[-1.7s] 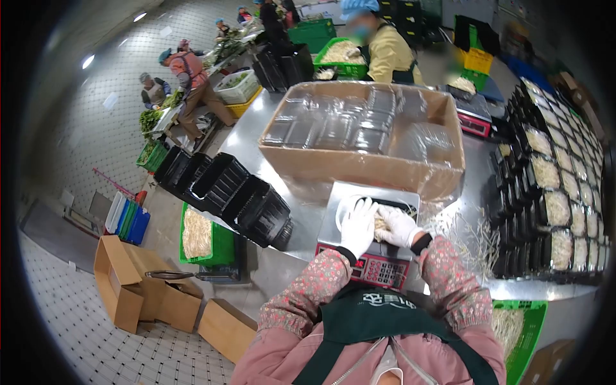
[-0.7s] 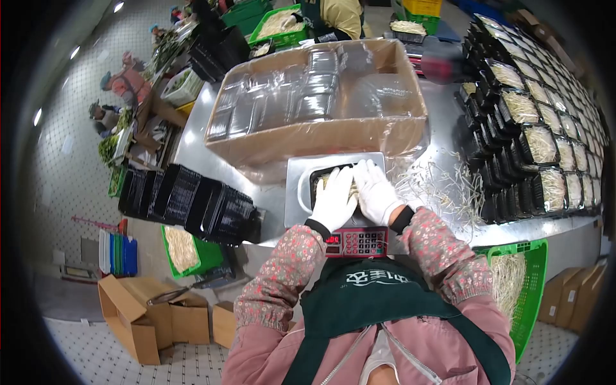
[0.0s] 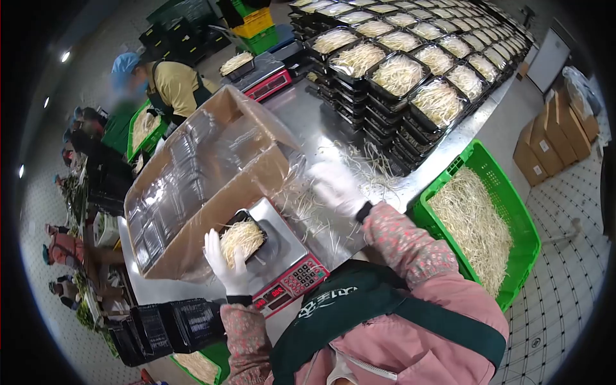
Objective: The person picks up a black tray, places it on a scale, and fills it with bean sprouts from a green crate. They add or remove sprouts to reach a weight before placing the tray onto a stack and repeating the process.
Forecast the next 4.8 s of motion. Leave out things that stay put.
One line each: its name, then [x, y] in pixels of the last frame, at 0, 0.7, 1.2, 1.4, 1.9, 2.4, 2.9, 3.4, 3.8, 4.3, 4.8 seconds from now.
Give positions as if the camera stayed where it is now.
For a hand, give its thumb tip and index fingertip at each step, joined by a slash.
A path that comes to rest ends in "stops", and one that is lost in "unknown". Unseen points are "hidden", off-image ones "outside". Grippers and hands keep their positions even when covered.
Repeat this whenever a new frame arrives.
small bunch of bean sprouts: [346, 178] [331, 202] [341, 196] [330, 187] [330, 187] [334, 195] [340, 205] [350, 191] [355, 204] [357, 197] [351, 206]
left hand: [235, 248]/[215, 234] [312, 207]/[292, 208] [319, 183]/[307, 177] [286, 184]/[270, 189] [294, 184]/[281, 181] [312, 187]/[303, 179] [344, 233]/[320, 203] [344, 227]/[343, 220] [355, 229]/[341, 196] [342, 223]/[344, 216] [338, 240]/[332, 229]
right hand: [319, 185]/[314, 174] [335, 172]/[336, 157] [322, 177]/[316, 169] [339, 133]/[337, 129] [304, 141]/[300, 131] [323, 164]/[317, 156] [355, 211]/[339, 181] [363, 188]/[363, 182] [374, 225]/[360, 184] [380, 190]/[378, 186] [365, 218]/[361, 186]

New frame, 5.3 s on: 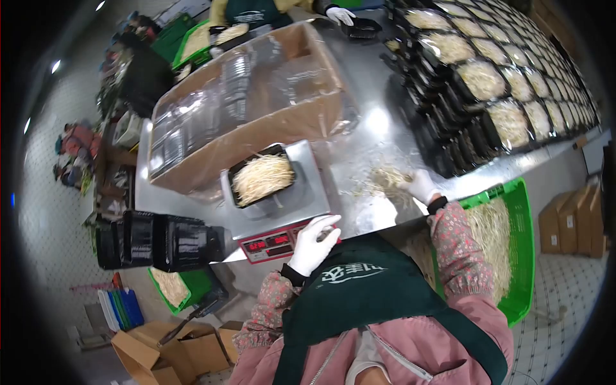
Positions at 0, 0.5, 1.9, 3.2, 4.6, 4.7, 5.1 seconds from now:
black plastic tray: [262, 176] [262, 176] [261, 181] [232, 186] [278, 183] [277, 182] [272, 184]
small bunch of bean sprouts: [392, 181] [265, 150] [265, 179] hidden hidden hidden hidden
left hand: [338, 232]/[338, 218] [195, 220]/[188, 208] [265, 188]/[255, 168] [235, 186]/[227, 173] [289, 184]/[282, 163] [285, 184]/[275, 161] [224, 207]/[217, 197]
right hand: [398, 185]/[402, 179] [289, 157]/[277, 141] [298, 158]/[302, 155] [265, 245]/[249, 226] [302, 97]/[303, 77] [301, 95]/[305, 71] [297, 91]/[299, 88]

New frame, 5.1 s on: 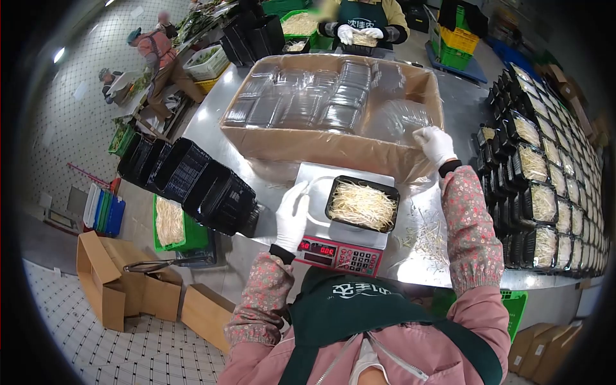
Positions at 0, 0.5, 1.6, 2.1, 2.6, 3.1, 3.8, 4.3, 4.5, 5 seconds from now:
black plastic tray: [362, 204] [363, 206] [363, 206] [381, 221] [467, 167] [461, 152] stops
black plastic tray: hidden hidden hidden hidden hidden hidden hidden [226, 200] [225, 200] [277, 152]
clear plastic lid: [404, 122] [367, 203] [368, 207] [388, 222] [469, 166] [463, 150] stops
left hand: [306, 199]/[303, 186] [333, 207]/[334, 193] [330, 213]/[327, 214] [343, 217]/[334, 214] [378, 219]/[382, 220] [375, 226]/[381, 226] [366, 204]/[363, 184] [214, 200]/[201, 195] [212, 204]/[204, 204] [275, 192]/[276, 178]
right hand: [415, 136]/[417, 134] [397, 215]/[405, 188] [386, 226]/[395, 226] [415, 228]/[423, 221] [473, 179]/[470, 181] [464, 158]/[462, 164] [448, 253]/[473, 248] [420, 226]/[437, 205] [425, 230]/[425, 226] [424, 248]/[432, 230]

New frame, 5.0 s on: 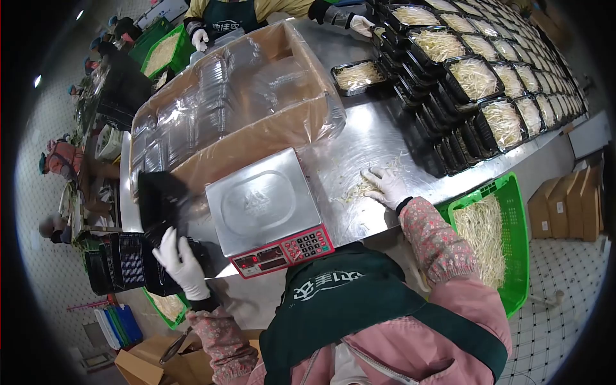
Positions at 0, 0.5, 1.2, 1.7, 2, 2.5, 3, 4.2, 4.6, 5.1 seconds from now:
black plastic tray: [164, 204] [288, 182] [241, 205] stops
small bunch of bean sprouts: [369, 185] [385, 142] [251, 210] stops
bean sprout scraps: hidden [364, 188] [364, 188] [364, 188] [364, 188] [364, 188] [374, 187] hidden [427, 240] [463, 274]
left hand: [182, 240]/[174, 229] [281, 220]/[291, 209] [245, 235]/[246, 226] [228, 252]/[221, 241] [245, 256]/[243, 246] [321, 230]/[323, 217] [359, 213]/[340, 187] [429, 226]/[434, 209] [416, 226]/[426, 213] [405, 207]/[411, 202]
right hand: [368, 194]/[365, 172] [390, 145]/[387, 138] [381, 162]/[398, 143] [325, 162]/[325, 139] [352, 216]/[337, 204] [335, 171]/[331, 151] [377, 191]/[378, 172] [423, 226]/[414, 216] [426, 236]/[419, 223] [451, 248]/[441, 236]

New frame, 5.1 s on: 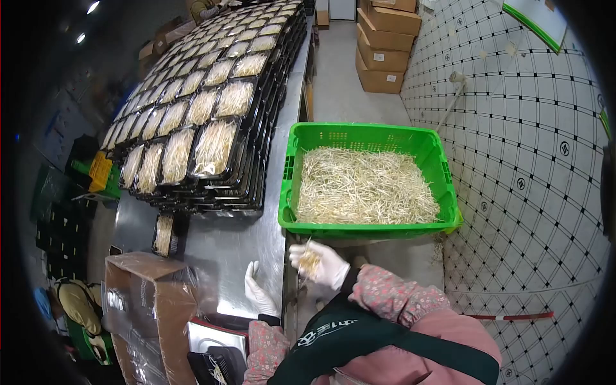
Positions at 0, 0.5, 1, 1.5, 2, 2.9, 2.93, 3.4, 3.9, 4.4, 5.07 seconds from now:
large handful of bean sprouts: hidden hidden hidden [338, 202] [338, 198] [338, 191] [337, 197] [340, 197] [346, 186] [350, 188] [349, 176]
left hand: [246, 277]/[251, 264] [298, 214]/[292, 205] [344, 220]/[333, 189] [327, 208]/[329, 193] [326, 161]/[317, 146] [339, 202]/[331, 187] [336, 209]/[330, 188] [315, 218]/[319, 193] [322, 202]/[335, 186] [334, 207]/[346, 170] [333, 184]/[336, 169]
right hand: [310, 241]/[292, 249] [428, 59]/[431, 49] [401, 185]/[398, 168] [355, 212]/[346, 195] [390, 155]/[404, 151] [342, 192]/[343, 179] [345, 198]/[344, 181] [365, 197]/[353, 177] [364, 168]/[359, 151] [359, 206]/[355, 164] [376, 163]/[374, 160]

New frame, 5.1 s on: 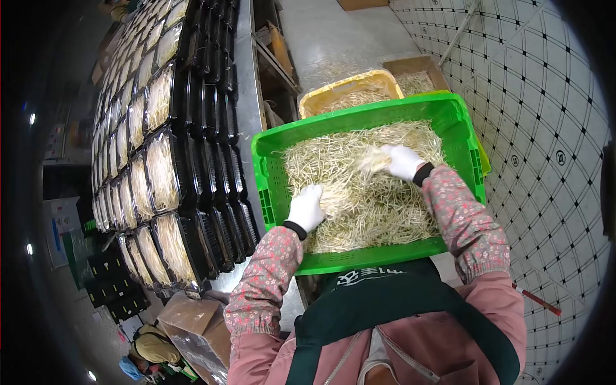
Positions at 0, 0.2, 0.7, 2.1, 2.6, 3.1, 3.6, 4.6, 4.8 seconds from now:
large handful of bean sprouts: [344, 193] [355, 193] [344, 193] [353, 187] [303, 212] outside [265, 381] [264, 375] [265, 380]
left hand: [325, 208]/[324, 186] [335, 207]/[348, 179] [327, 209]/[315, 203] [309, 319]/[300, 309] [294, 384]/outside outside outside [267, 380]/[259, 379] [267, 382]/[257, 382]
right hand: [378, 166]/[375, 158] [359, 171]/[360, 158] [334, 185]/[344, 153] [350, 184]/[338, 173] [318, 217]/[298, 191] outside [277, 382]/[268, 383] [259, 368]/[257, 365] [241, 377]/[240, 374]

